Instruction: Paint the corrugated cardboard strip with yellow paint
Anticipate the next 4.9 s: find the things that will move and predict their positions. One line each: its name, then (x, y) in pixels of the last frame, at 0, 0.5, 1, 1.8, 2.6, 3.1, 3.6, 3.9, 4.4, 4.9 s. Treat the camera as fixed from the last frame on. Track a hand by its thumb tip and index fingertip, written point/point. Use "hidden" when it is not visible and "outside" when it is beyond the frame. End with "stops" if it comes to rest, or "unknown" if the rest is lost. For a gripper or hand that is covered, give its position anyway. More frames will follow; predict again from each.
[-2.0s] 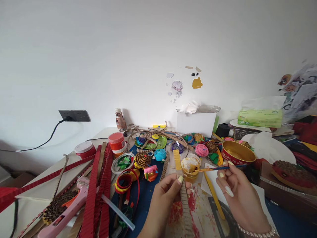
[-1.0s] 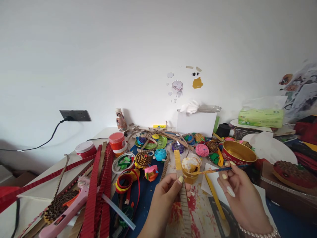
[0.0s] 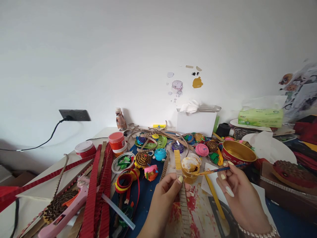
blue-handled paintbrush: (217, 171) (217, 171) (217, 171) (217, 171) (217, 171) (217, 171) (217, 171) (223, 172) (226, 186) (228, 185)
left hand: (185, 176)/(183, 183) (185, 175)/(183, 183) (185, 175)/(183, 183) (184, 175)/(182, 183) (184, 177)/(183, 181) (184, 177)/(182, 179) (189, 180)/(184, 180) (190, 181)/(187, 178) (190, 182)/(183, 173) (190, 183)/(184, 174)
right hand: (226, 163)/(230, 173) (227, 163)/(230, 173) (225, 162)/(229, 173) (226, 163)/(229, 174) (225, 164)/(227, 171) (225, 163)/(227, 172) (225, 163)/(226, 171) (234, 166)/(228, 172) (233, 186)/(227, 187) (231, 184)/(221, 185)

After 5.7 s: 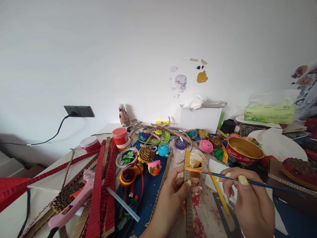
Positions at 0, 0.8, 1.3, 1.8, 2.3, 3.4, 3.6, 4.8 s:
blue-handled paintbrush: (238, 179) (237, 179) (236, 177) (236, 177) (236, 177) (237, 176) (239, 176) (247, 166)
left hand: (196, 178)/(188, 170) (196, 179)/(190, 170) (196, 178)/(189, 169) (197, 178)/(188, 169) (194, 175)/(189, 168) (190, 178)/(193, 171) (190, 177)/(191, 174) (192, 180)/(194, 177)
right hand: (240, 180)/(229, 179) (239, 177)/(226, 176) (239, 177)/(227, 176) (238, 176)/(226, 174) (237, 175)/(225, 174) (240, 174)/(228, 174) (244, 174)/(234, 174) (254, 165)/(245, 167)

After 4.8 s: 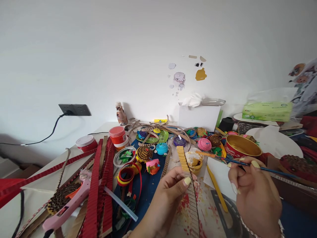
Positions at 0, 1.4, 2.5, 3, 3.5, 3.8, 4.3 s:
blue-handled paintbrush: (245, 164) (240, 173) (239, 177) (239, 177) (237, 178) stops
left hand: (191, 178)/(192, 176) (190, 174)/(181, 180) stops
right hand: (253, 162)/(244, 164) (245, 171)/(237, 171) (241, 176)/(231, 174) (241, 177)/(232, 174) (239, 176)/(229, 174) stops

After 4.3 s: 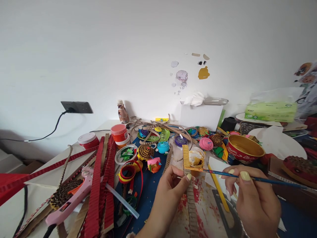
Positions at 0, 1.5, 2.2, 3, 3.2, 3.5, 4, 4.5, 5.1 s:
blue-handled paintbrush: (240, 177) (239, 175) (241, 176) (239, 175) (242, 176) (245, 174) (246, 176) (247, 166) (234, 159)
right hand: (241, 176)/(231, 173) (241, 174)/(232, 173) (243, 174)/(232, 172) (242, 174)/(232, 174) (243, 174)/(232, 173) (249, 173)/(239, 173) (253, 175)/(241, 176) (251, 162)/(241, 164) (234, 155)/(226, 159)

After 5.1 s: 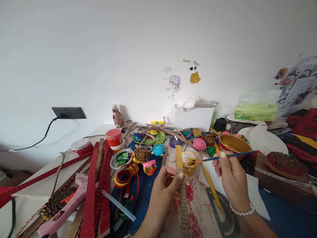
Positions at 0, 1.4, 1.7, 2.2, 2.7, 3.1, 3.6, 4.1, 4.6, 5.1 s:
blue-handled paintbrush: (221, 157) (210, 153) (212, 153) (214, 153) (214, 154) (216, 155) (221, 159) (220, 158) (224, 158) (228, 167)
left hand: (183, 172)/(176, 177) (184, 171)/(177, 177) (184, 172)/(177, 178) (183, 172)/(176, 177) (183, 172)/(177, 177) (180, 171)/(174, 176) (186, 172)/(182, 178) (179, 171)/(180, 174) (185, 170)/(183, 176) (185, 171)/(180, 180)
right hand: (221, 154)/(215, 158) (211, 146)/(209, 154) (215, 145)/(211, 153) (216, 146)/(214, 153) (220, 147)/(216, 154) (224, 150)/(219, 153) (228, 155)/(222, 158) (230, 155)/(223, 159) (233, 156)/(226, 159) (234, 165)/(226, 167)

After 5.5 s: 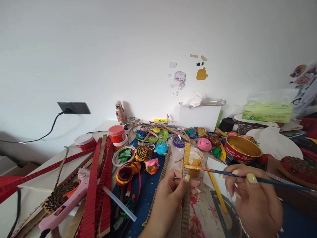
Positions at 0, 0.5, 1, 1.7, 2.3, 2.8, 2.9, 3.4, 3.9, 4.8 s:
corrugated cardboard strip with yellow end: (186, 190) (187, 190) (186, 190) (179, 188) (184, 188) stops
blue-handled paintbrush: (240, 177) (240, 177) (241, 176) (245, 174) (235, 176) (232, 175) stops
left hand: (191, 174)/(185, 183) (192, 174)/(186, 183) (191, 174)/(184, 181) (181, 172)/(184, 175) (191, 175)/(188, 173) stops
right hand: (246, 177)/(236, 176) (247, 177)/(238, 178) (249, 176)/(239, 176) (253, 172)/(245, 175) (244, 176)/(232, 175) (238, 178)/(225, 173) (237, 178)/(224, 173) (235, 177)/(222, 171) (236, 177)/(223, 172) (237, 174)/(225, 172)

